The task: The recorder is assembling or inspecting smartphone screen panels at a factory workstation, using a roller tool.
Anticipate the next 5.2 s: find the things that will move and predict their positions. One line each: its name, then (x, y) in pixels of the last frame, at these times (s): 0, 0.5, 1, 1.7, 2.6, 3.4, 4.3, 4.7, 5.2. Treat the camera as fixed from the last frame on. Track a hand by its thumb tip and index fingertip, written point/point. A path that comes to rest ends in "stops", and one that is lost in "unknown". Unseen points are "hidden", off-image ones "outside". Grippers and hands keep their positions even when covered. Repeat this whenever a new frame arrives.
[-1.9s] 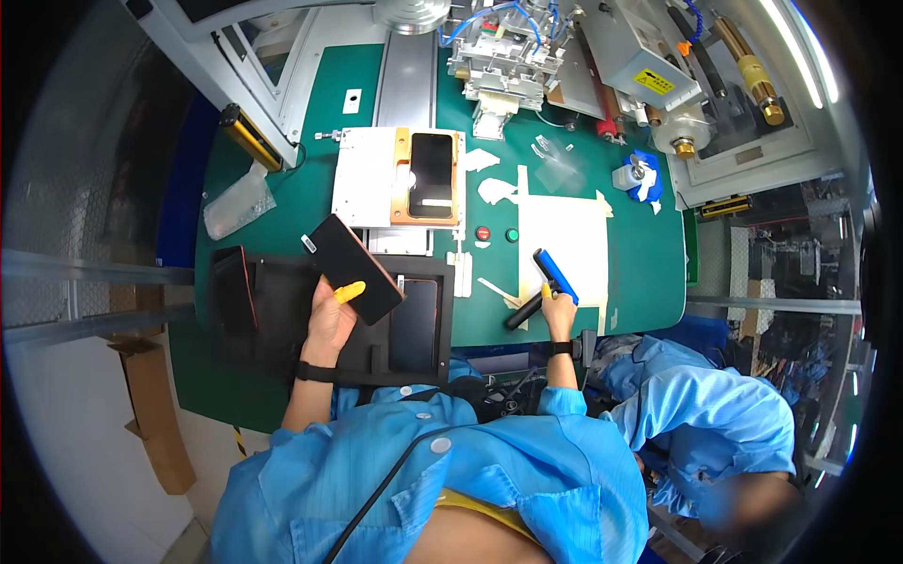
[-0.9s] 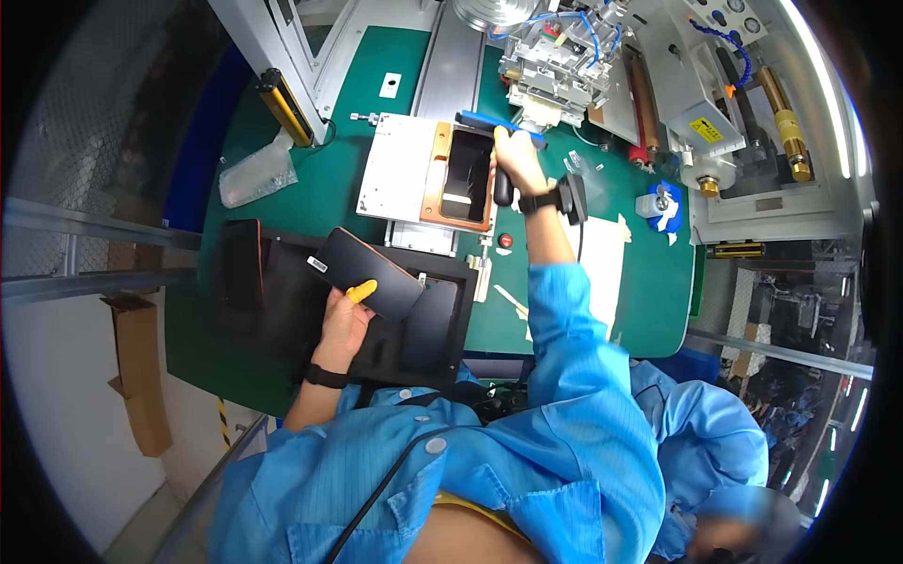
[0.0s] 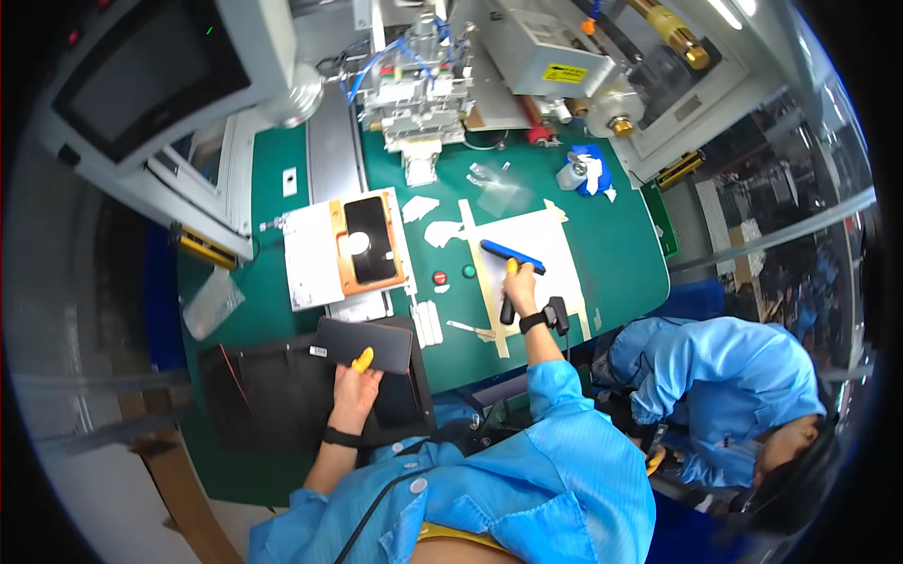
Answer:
blue roller with black handle: (511, 265) (525, 291) stops
phone with orange edge: (363, 345) (364, 346) (376, 350) (395, 343) (395, 343) (369, 343) (316, 382) stops
phone with orange edge: (226, 381) (226, 381) (226, 381) (226, 381) (226, 381) (226, 381) (226, 381) (222, 355) (412, 265)
small thin knife: (471, 330) (471, 330) (456, 338) (444, 391) (480, 333) (467, 350) stops
left hand: (366, 354)/(353, 336) (369, 357)/(359, 336) (385, 361)/(376, 346) (428, 384)/(426, 380) (404, 380)/(408, 378) (378, 379)/(371, 357) (349, 421)/(329, 399) (245, 375)/(242, 364) (378, 242)/(353, 242)
right hand: (508, 261)/(517, 270) (521, 290)/(541, 293) (470, 344)/(468, 336) (462, 401)/(446, 381) (472, 332)/(474, 317) (432, 375)/(425, 362) (293, 369)/(290, 362) (247, 384)/(254, 378) (446, 273)/(445, 251)

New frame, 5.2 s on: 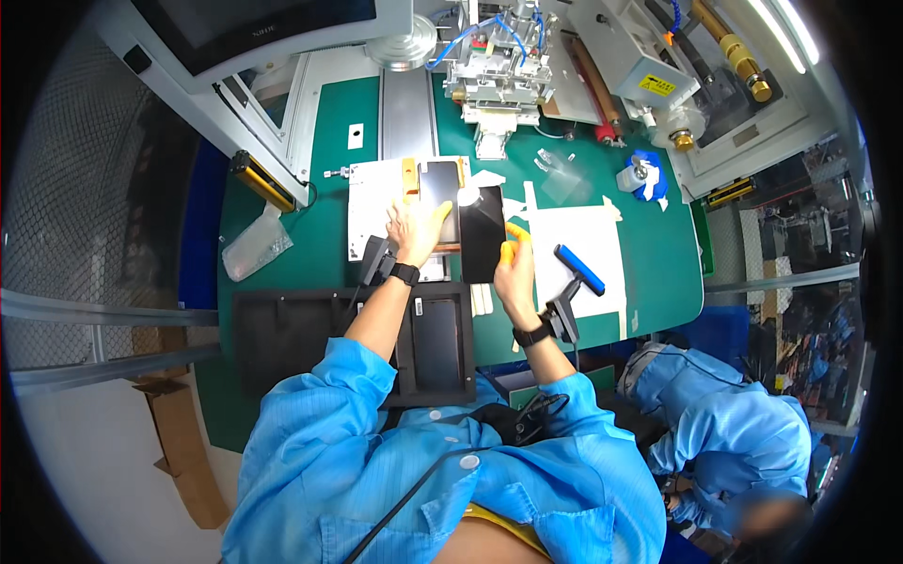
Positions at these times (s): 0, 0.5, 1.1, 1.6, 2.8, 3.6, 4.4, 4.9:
blue roller with black handle: (576, 275) (576, 275) (576, 235) (463, 244) (507, 248) (319, 308) stops
phone with orange edge: (442, 195) (358, 261) (341, 306) (333, 321) (301, 347) hidden hidden hidden
phone with orange edge: (481, 234) (439, 195) stops
left hand: (441, 207)/(415, 204) (357, 268)/(357, 247) (340, 323)/(343, 297) (337, 331)/(336, 305) (296, 352)/(280, 335) (391, 361)/(386, 357) (380, 363)/(378, 359) (381, 365)/(378, 361)
right hand: (508, 248)/(510, 226) (486, 216)/(485, 202) (564, 239)/(563, 248) (465, 260)/(477, 245) (515, 261)/(520, 266) (442, 245)/(457, 244) (426, 235)/(444, 238) (434, 240)/(453, 242)

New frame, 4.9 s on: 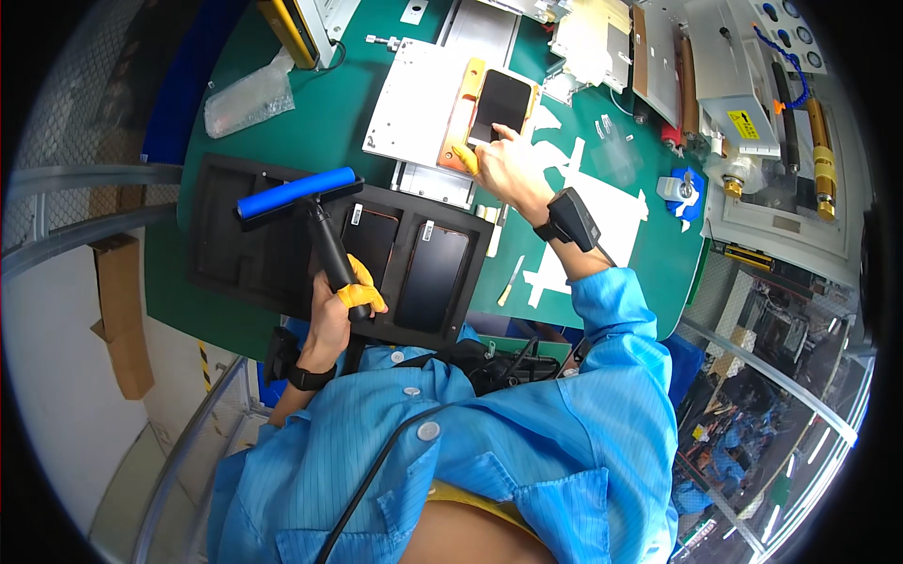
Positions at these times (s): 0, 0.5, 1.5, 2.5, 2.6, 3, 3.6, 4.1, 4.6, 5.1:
blue roller with black handle: (309, 209) (312, 208) (534, 103) (602, 251) (576, 266) (570, 261) (577, 266) stops
left hand: (367, 290)/(364, 284) (370, 291)/(369, 288) (443, 306)/(436, 297) (425, 328)/(425, 319) (422, 328)/(420, 318) (429, 318)/(426, 311) (469, 321)/(467, 311) (484, 318)/(480, 308) stops
right hand: (466, 159)/(485, 169) (466, 157)/(479, 162) (534, 72)/(524, 96) (597, 237)/(585, 247) (569, 256)/(557, 265) (567, 261)/(562, 277) (661, 126)/(665, 112) (663, 127)/(664, 119) (663, 126)/(663, 124) (660, 116)/(663, 111)

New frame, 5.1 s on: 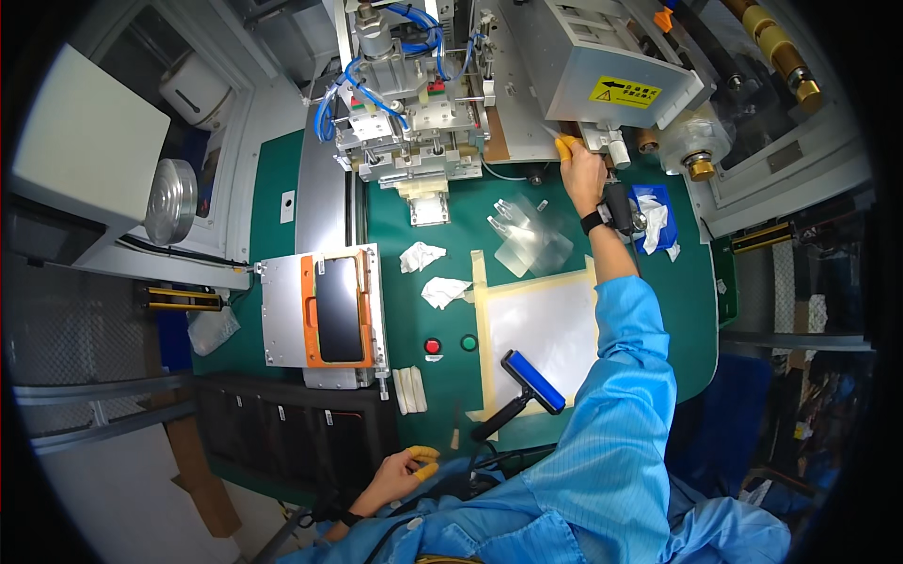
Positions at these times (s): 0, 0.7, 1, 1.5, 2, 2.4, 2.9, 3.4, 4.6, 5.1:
phone with orange edge: hidden hidden hidden (717, 337) (717, 337) (717, 337) (717, 337) (629, 380) (314, 463) (330, 446)
phone with orange edge: hidden hidden hidden (693, 334) (693, 334) (693, 334) (693, 334) (594, 373) (289, 436) (289, 436)
black foam tray with phones: hidden (672, 336) (672, 336) (672, 336) (672, 336) (658, 324) (639, 360) (541, 403) (293, 442) (293, 442)
clear plastic film: (555, 135) (536, 132) (534, 120) (546, 188) (439, 266) hidden hidden hidden hidden hidden
left hand: (433, 469)/(432, 457) (431, 469)/(429, 455) (435, 471)/(434, 457) (457, 474)/(456, 459) (438, 482)/(440, 467) (406, 487)/(417, 473) (500, 422)/(509, 401) (452, 441)/(452, 402) (228, 386)/(220, 365) (351, 304)/(339, 294)
right hand: (565, 152)/(567, 142) (544, 151)/(544, 142) (547, 143)/(541, 133) (566, 218)/(571, 213) (433, 315)/(439, 300) (603, 357)/(614, 358) (574, 387)/(588, 386) (651, 351)/(651, 351) (378, 445)/(388, 432) (405, 414)/(415, 401)

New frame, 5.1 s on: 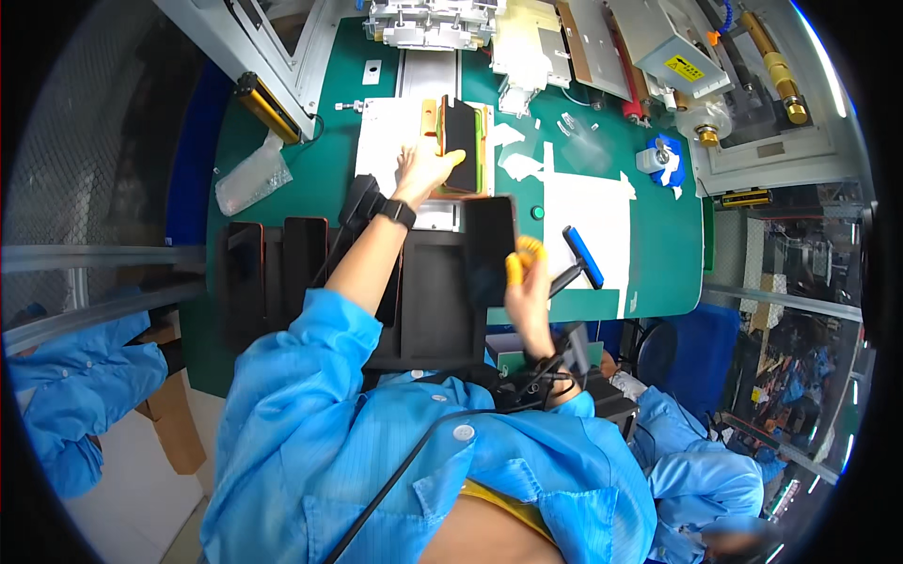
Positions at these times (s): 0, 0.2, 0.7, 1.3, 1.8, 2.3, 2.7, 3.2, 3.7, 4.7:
blue roller with black handle: (578, 264) (578, 264) (575, 258) (553, 167) (494, 164) (538, 212) (595, 224) (589, 257) (578, 261) (578, 261)
phone with orange edge: (460, 144) (415, 154) (361, 229) (343, 266) (343, 269) (346, 268) (335, 272) (197, 286) (226, 276) (251, 242)
phone with orange edge: (490, 250) (483, 165) (463, 145) stops
phone with orange edge: (389, 285) (389, 285) (389, 285) (389, 285) (389, 285) (389, 285) (389, 285) (389, 285) (453, 282) (377, 263)
black foam tray with phones: (360, 299) (360, 299) (360, 299) (360, 299) (360, 299) (360, 299) (360, 299) (360, 299) (391, 297) (350, 293)
left hand: (456, 156)/(438, 149) (405, 158)/(392, 146) (351, 244)/(345, 220) (336, 280)/(329, 250) (339, 286)/(330, 257) (343, 284)/(332, 255) (307, 288)/(302, 265) (177, 297)/(169, 277) (215, 278)/(204, 262) (244, 256)/(235, 241)
right hand: (509, 255)/(520, 243) (501, 165)/(513, 156) (575, 237)/(585, 251) (554, 160)/(551, 174) (495, 164)/(503, 175) (542, 215)/(542, 219) (591, 216)/(584, 233) (549, 239)/(560, 256) (544, 303)/(554, 294) (398, 293)/(412, 277)

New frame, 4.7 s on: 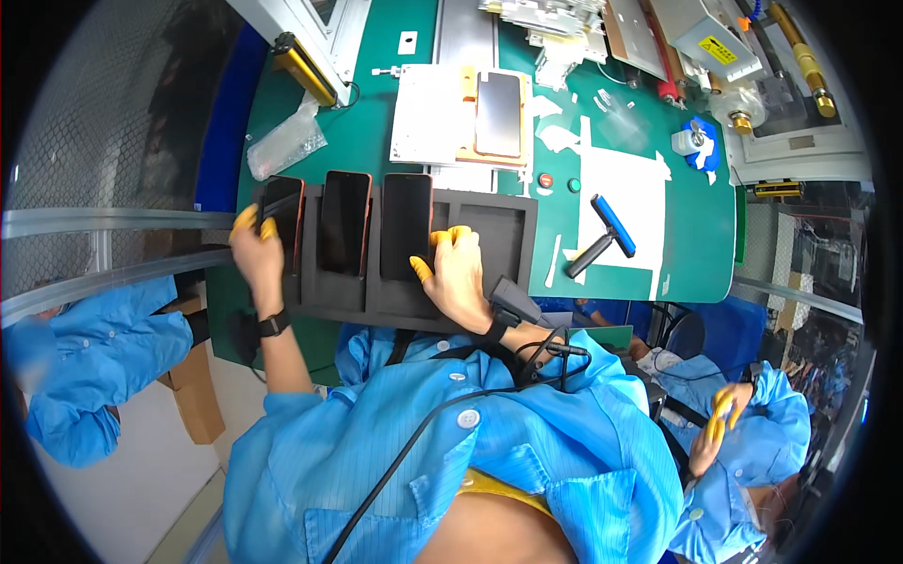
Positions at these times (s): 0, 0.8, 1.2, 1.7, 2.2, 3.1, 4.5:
blue roller with black handle: (608, 234) (608, 234) (603, 235) (608, 181) (524, 152) (524, 156) (615, 220)
phone with orange edge: (498, 113) (434, 136) (475, 238) (458, 240) (430, 247) (452, 270) (478, 242)
phone with orange edge: (406, 226) (503, 116) (495, 115) stops
left hand: (269, 223)/(261, 208) (426, 146)/(415, 130) (466, 252)/(465, 226) (448, 255)/(445, 227) (425, 269)/(423, 240) (446, 287)/(446, 261) (490, 312)/(483, 299)
right hand: (427, 259)/(442, 243) (514, 141)/(528, 119) (594, 203)/(598, 207) (603, 179)/(602, 178) (521, 160)/(530, 159) (522, 164)/(536, 171) (603, 214)/(604, 226)

